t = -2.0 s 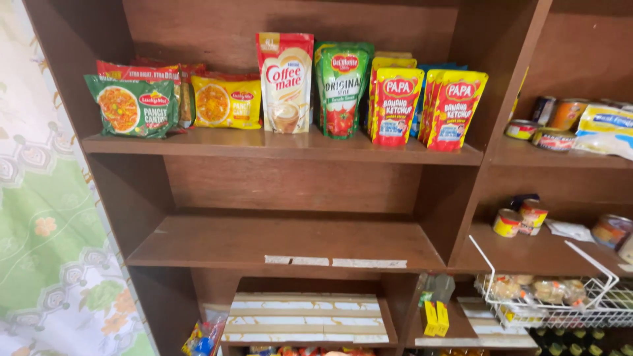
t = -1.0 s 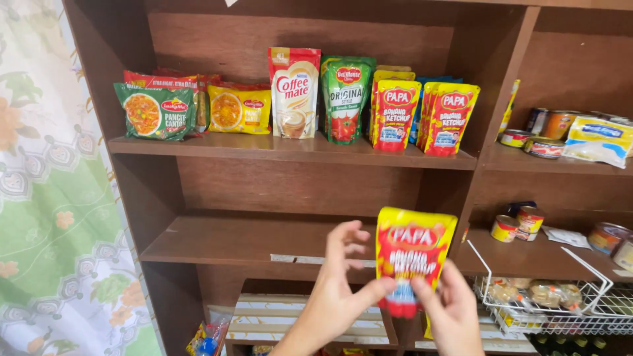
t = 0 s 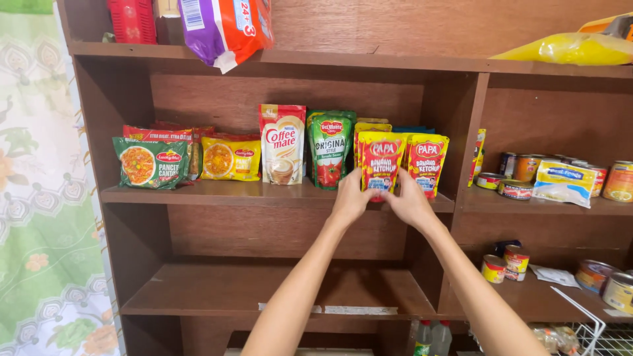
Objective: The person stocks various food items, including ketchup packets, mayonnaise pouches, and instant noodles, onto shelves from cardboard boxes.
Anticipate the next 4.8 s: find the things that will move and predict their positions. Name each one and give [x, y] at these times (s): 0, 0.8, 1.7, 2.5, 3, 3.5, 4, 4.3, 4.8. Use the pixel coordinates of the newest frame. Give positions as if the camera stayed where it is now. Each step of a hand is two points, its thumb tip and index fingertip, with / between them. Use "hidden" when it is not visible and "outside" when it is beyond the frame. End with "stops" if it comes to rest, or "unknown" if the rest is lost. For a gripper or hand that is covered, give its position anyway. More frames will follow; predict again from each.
left hand: [379, 190]/[369, 175] [371, 190]/[364, 179] [372, 191]/[364, 177] [377, 190]/[365, 179] [376, 189]/[363, 186] [375, 219]/[373, 218] [348, 319]/[344, 319] outside outside
right hand: [382, 191]/[392, 170] [379, 192]/[388, 177] [378, 192]/[393, 174] [411, 192]/[419, 176] [393, 200]/[392, 182] [381, 229]/[382, 213] [350, 328]/[349, 314] outside outside

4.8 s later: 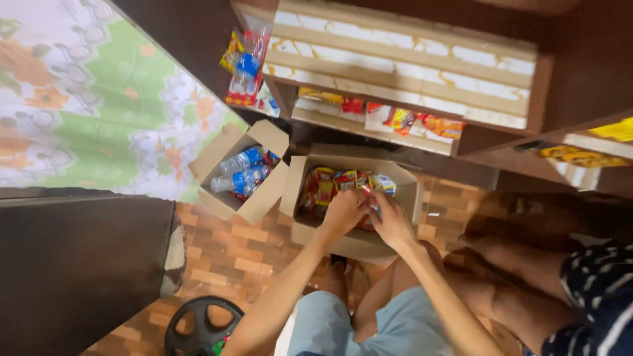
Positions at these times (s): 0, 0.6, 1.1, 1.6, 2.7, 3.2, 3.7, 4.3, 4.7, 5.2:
orange sauce sachet: hidden hidden hidden hidden [370, 186] [354, 186] [324, 173] stops
red and yellow Datu Puti sachet: hidden [356, 174] [360, 167] [352, 194] [365, 163] [365, 163] [365, 163] hidden hidden hidden
left hand: [367, 202]/[363, 203] [335, 217]/[331, 219] [338, 183]/[321, 168] [326, 184]/[320, 170] [352, 181]/[342, 177] [348, 188]/[346, 188] [347, 185]/[335, 184] [356, 190]/[352, 186] [351, 197]/[350, 189] [356, 206]/[358, 192]
right hand: [370, 210]/[370, 197] [347, 224]/[349, 223] [343, 198]/[339, 173] [353, 215]/[354, 200] [379, 179]/[378, 179] [366, 191]/[371, 189] [361, 193]/[359, 200] [372, 168]/[387, 162] [363, 170]/[361, 165] [374, 182]/[372, 171]

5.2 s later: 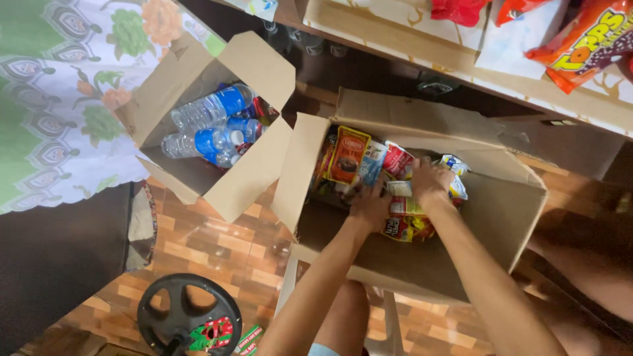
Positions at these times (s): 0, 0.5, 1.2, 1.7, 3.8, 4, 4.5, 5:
Best Foods mayonnaise pouch: hidden hidden [398, 307] outside hidden hidden hidden hidden
left hand: [384, 224]/[389, 199] [395, 258]/[392, 254] [402, 339]/[378, 295] unknown
right hand: [421, 187]/[418, 165] [424, 243]/[420, 226] [402, 315]/[382, 281] outside unknown

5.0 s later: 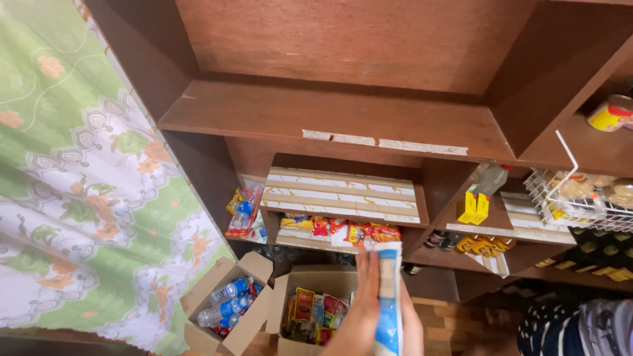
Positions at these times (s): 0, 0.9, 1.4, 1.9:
Best Foods mayonnaise pouch: [388, 300] [376, 303] [380, 300] [346, 303]
left hand: [365, 287]/[367, 249] [328, 271]/[349, 233] [382, 291]/[368, 247] [332, 289]/[351, 272]
right hand: [402, 282]/[383, 267] [401, 287]/[375, 277] [396, 293]/[374, 276] [376, 271]/[359, 263]

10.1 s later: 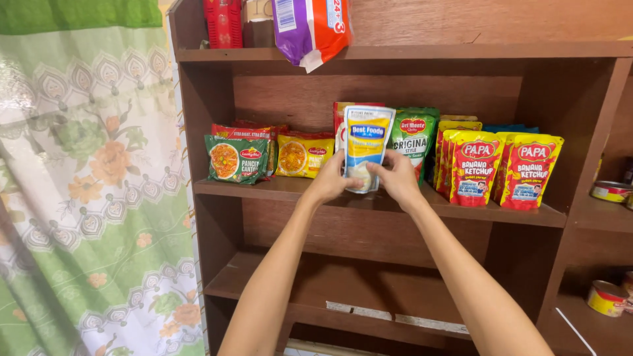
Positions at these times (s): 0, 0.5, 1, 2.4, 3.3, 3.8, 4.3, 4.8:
Best Foods mayonnaise pouch: [366, 148] [357, 151] [357, 149] [326, 152] [297, 145] [297, 146] [299, 143] [298, 136]
left hand: [362, 184]/[357, 153] [359, 187]/[355, 157] [358, 184]/[340, 157] [318, 185]/[312, 165] [295, 178]/[287, 161] [297, 179]/[287, 163] [301, 178]/[298, 173] [339, 249]/[337, 246]
right hand: [369, 164]/[370, 157] [363, 110]/[365, 105] [362, 169]/[386, 134] [328, 187]/[342, 169] [310, 184]/[309, 171] [312, 186]/[309, 172] [313, 183]/[313, 171] [345, 257]/[346, 249]

